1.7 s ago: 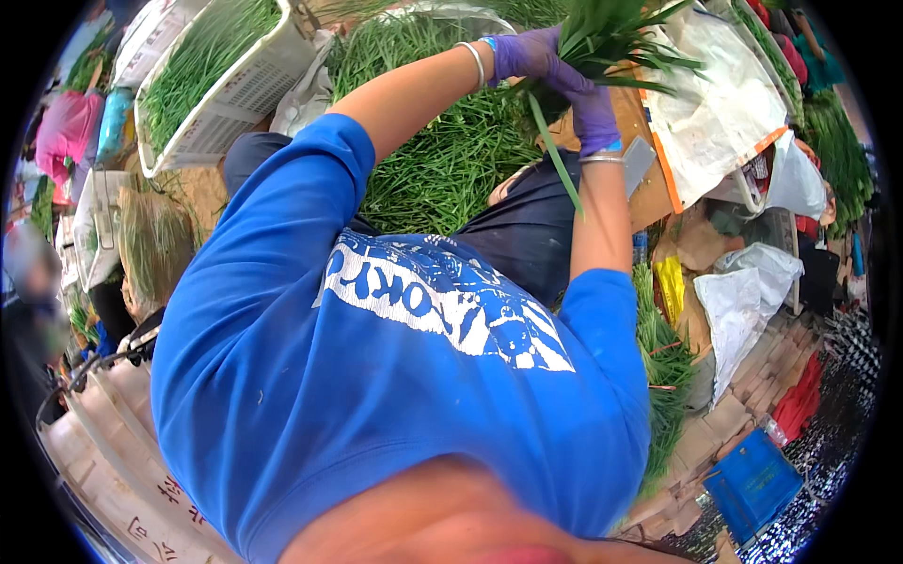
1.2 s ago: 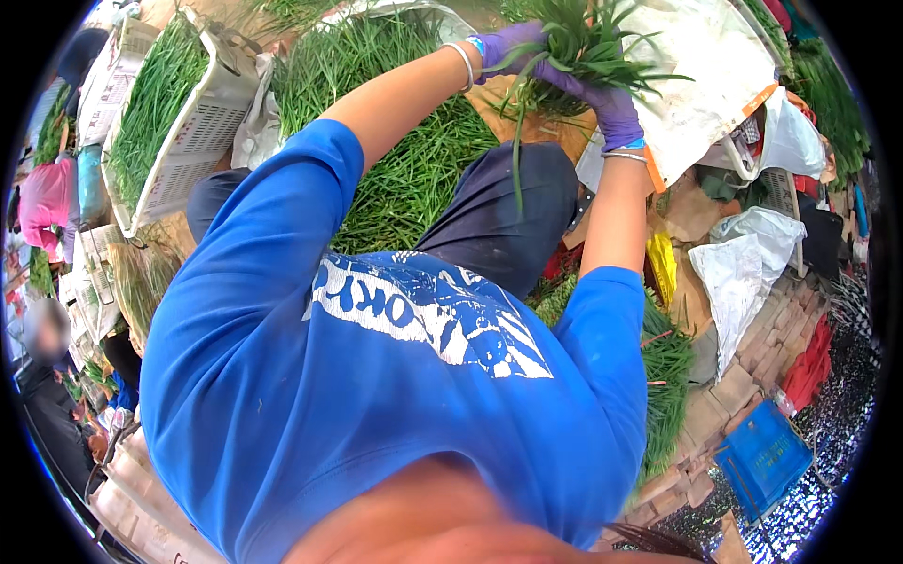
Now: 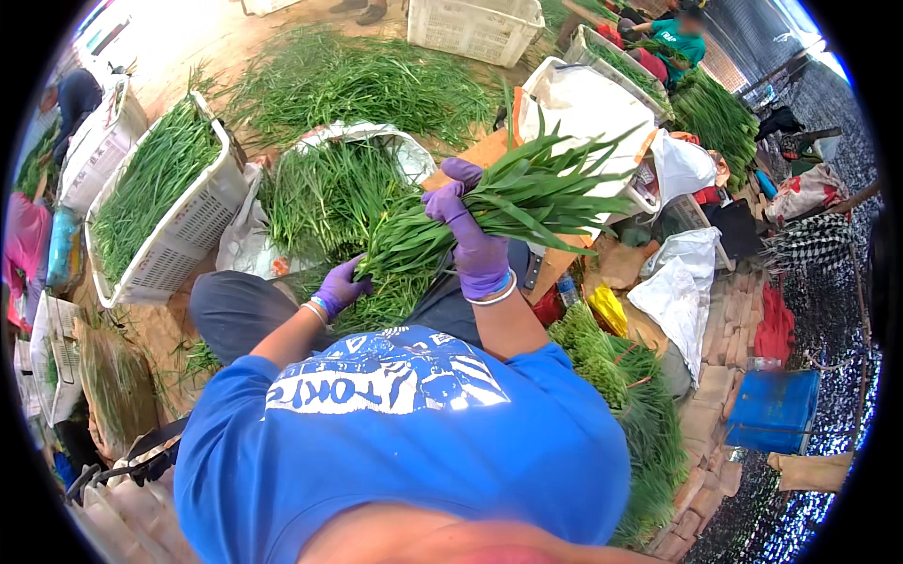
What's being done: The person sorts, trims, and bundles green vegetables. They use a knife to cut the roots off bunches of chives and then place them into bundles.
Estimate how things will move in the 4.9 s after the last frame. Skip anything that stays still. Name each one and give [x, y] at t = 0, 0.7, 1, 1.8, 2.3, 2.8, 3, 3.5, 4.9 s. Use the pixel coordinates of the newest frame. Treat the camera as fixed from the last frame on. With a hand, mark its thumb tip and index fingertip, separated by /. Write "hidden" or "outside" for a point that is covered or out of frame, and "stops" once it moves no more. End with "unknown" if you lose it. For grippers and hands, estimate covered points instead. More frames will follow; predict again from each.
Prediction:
bunch of green chives: [459, 219] [478, 239] [426, 213] [439, 230] [445, 222] [491, 217] [448, 221] [454, 231] [409, 215]
left hand: [374, 280]/[376, 256] [347, 247]/[363, 251] [318, 201]/[367, 196] [362, 263]/[377, 257] [328, 235]/[331, 224] [288, 220]/[305, 210] [361, 224]/[371, 223] [362, 241]/[369, 238] [337, 234]/[350, 215]
right hand: [446, 195]/[449, 168] [619, 228]/[629, 205] [510, 171]/[506, 163] [493, 216]/[501, 207] [511, 215]/[523, 206] [549, 216]/[559, 209] [484, 221]/[487, 219] [492, 225]/[498, 216] [500, 207]/[513, 203]

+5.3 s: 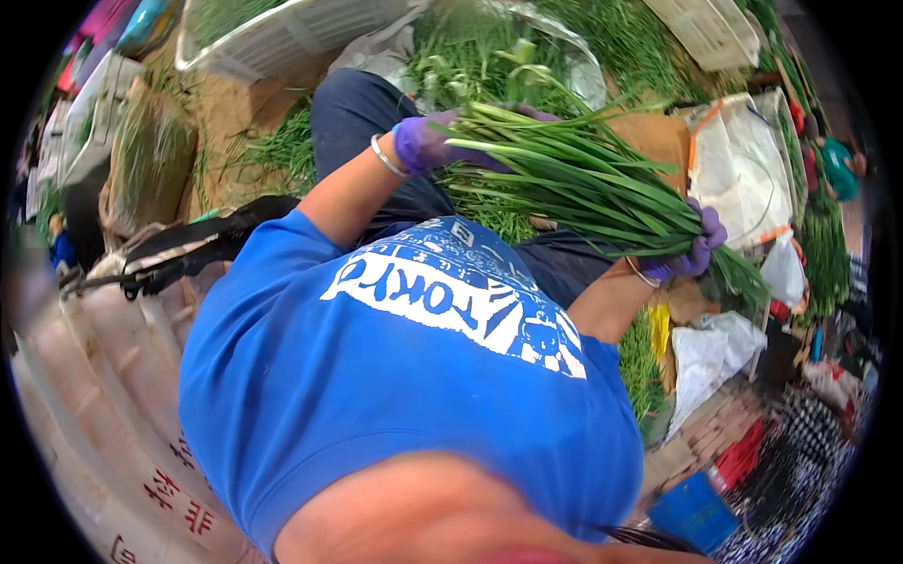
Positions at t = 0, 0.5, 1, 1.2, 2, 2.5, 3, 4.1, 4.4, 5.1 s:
bunch of green chives: [600, 183] [639, 211] [643, 230] [647, 237] [540, 182] [448, 99] [487, 103] [295, 46] [292, 40] [440, 90]
left hand: [507, 166]/[540, 133] [382, 78]/[409, 57] [593, 187]/[602, 184] [569, 143]/[572, 165] [545, 103]/[585, 158] [447, 132]/[466, 128] [450, 174]/[473, 146] [345, 155]/[343, 114] [338, 146]/[347, 94] [421, 173]/[448, 141]
right hand: [700, 243]/[707, 243] [731, 282]/[735, 281] [698, 266]/[702, 267] [707, 276]/[711, 276] [537, 169]/[537, 149] [509, 203]/[507, 189] [527, 142]/[562, 103] unknown

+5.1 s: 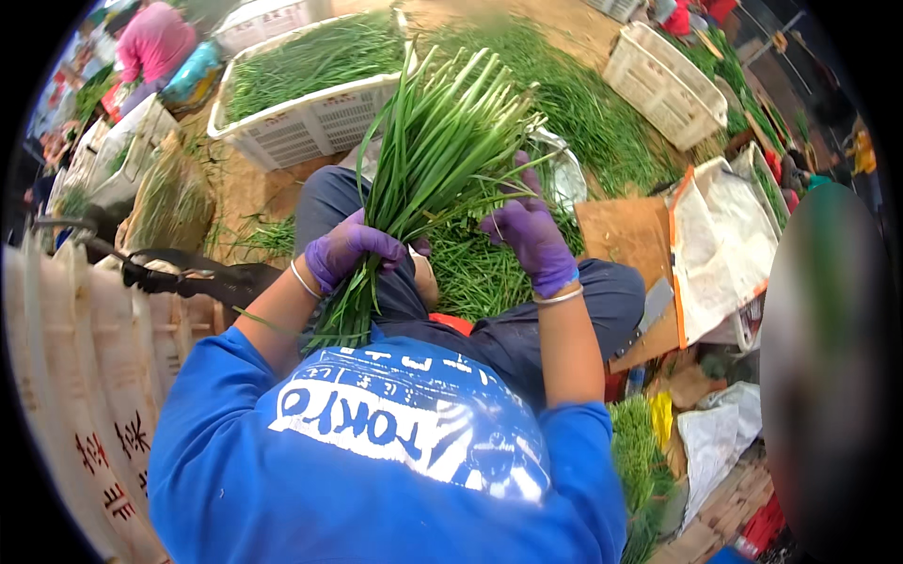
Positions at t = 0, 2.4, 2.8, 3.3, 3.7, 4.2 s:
bunch of green chives: [420, 176] [423, 214] [419, 216] [408, 222] [420, 221] [404, 209]
left hand: [400, 251]/[427, 225] [411, 281]/[411, 247] [412, 284]/[411, 249] [408, 275]/[409, 250] [404, 283]/[403, 244] [397, 278]/[399, 241]

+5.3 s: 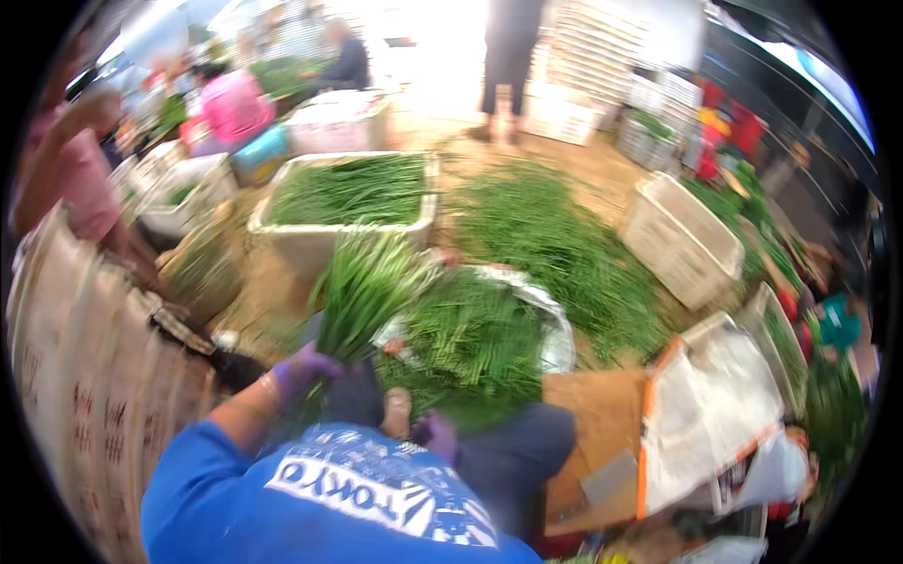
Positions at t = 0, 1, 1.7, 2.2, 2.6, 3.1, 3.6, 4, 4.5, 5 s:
bunch of green chives: [356, 310] [413, 353] [416, 351] [427, 389] [427, 403] [423, 404] [398, 359] [386, 311] [449, 373] [449, 382]
left hand: [345, 373]/[366, 343] [371, 405]/[396, 393] [384, 408]/[407, 387] [379, 427]/[398, 394] [374, 438]/[395, 410] [373, 436]/[391, 420] [362, 408]/[377, 389] [354, 370]/[379, 350] [402, 424]/[429, 396] [401, 429]/[423, 409]
right hand: [436, 418]/[432, 413] [460, 442]/[458, 437] [474, 390]/[489, 369] [480, 387]/[484, 361] [462, 413]/[465, 396] [467, 413]/[467, 405] [578, 434]/[569, 430] [485, 440]/[497, 407] [490, 387]/[527, 356] [498, 376]/[500, 374]

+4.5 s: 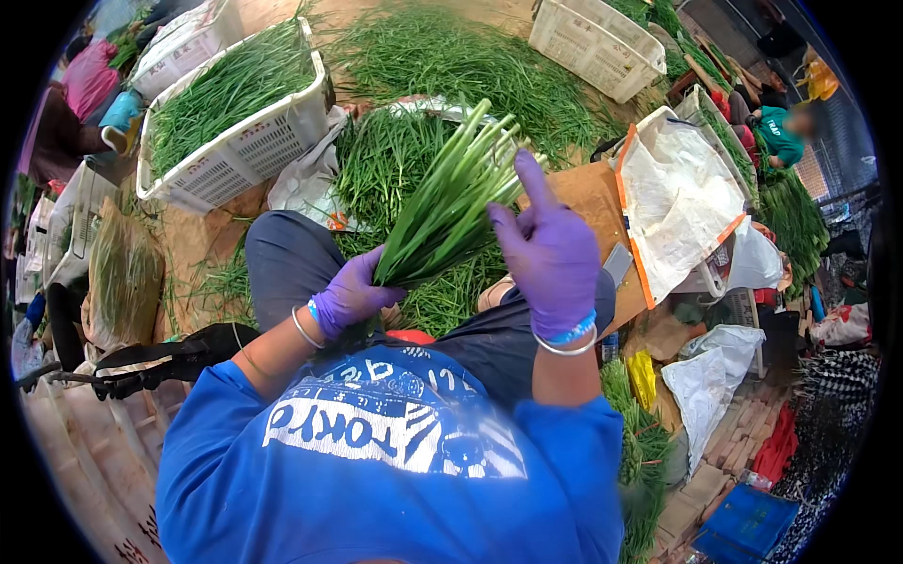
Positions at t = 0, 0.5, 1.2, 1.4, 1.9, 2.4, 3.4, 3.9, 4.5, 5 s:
bunch of green chives: [430, 219] [434, 229] [433, 241] [452, 261] [454, 265] [449, 279] [424, 279] [394, 244] [404, 233] [385, 224]
left hand: [404, 298]/[418, 253] [405, 304]/[417, 271] [397, 305]/[403, 268] [409, 320]/[421, 271] [410, 321]/[425, 265] [391, 321]/[421, 261] [378, 314]/[415, 257] [340, 286]/[369, 227] [347, 269]/[370, 221] [332, 266]/[352, 219]
right hand: [502, 215]/[529, 168] [497, 201]/[495, 198] [526, 224]/[548, 187] [520, 223]/[519, 186] [511, 221]/[501, 210] [534, 241]/[509, 211] [498, 261]/[489, 246] [620, 211]/[611, 202] [473, 240]/[461, 237] [522, 269]/[519, 250]

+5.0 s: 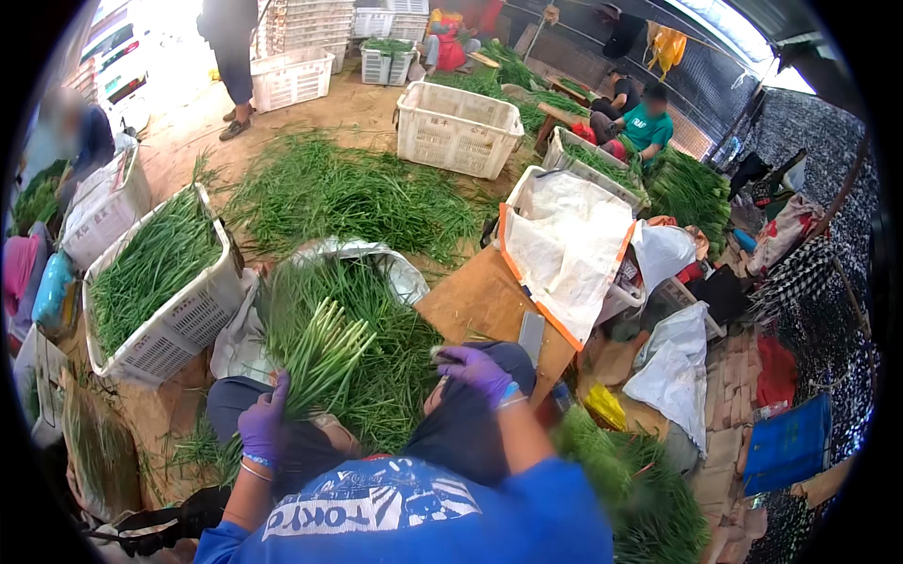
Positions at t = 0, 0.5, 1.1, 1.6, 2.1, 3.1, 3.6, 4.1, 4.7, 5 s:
bunch of green chives: [313, 374] [313, 373] [289, 366] [295, 391] [288, 403] [292, 398] [296, 399] [312, 398] [345, 313] [477, 323]
left hand: [282, 421]/[285, 378] [286, 411]/[292, 370] [271, 393]/[287, 355] [294, 389]/[316, 360] [288, 397]/[307, 370] [289, 397]/[308, 369] [288, 405]/[309, 380] [286, 404]/[308, 379] [370, 338]/[372, 332] [370, 358]/[379, 307]
right hand: [441, 372]/[435, 356] [426, 382]/[421, 375] [363, 326]/[359, 329] [344, 345]/[354, 359] [445, 322]/[440, 330] [425, 386]/[427, 383] [361, 359]/[354, 349] [394, 337]/[394, 341] [354, 350]/[356, 326] [497, 307]/[485, 276]

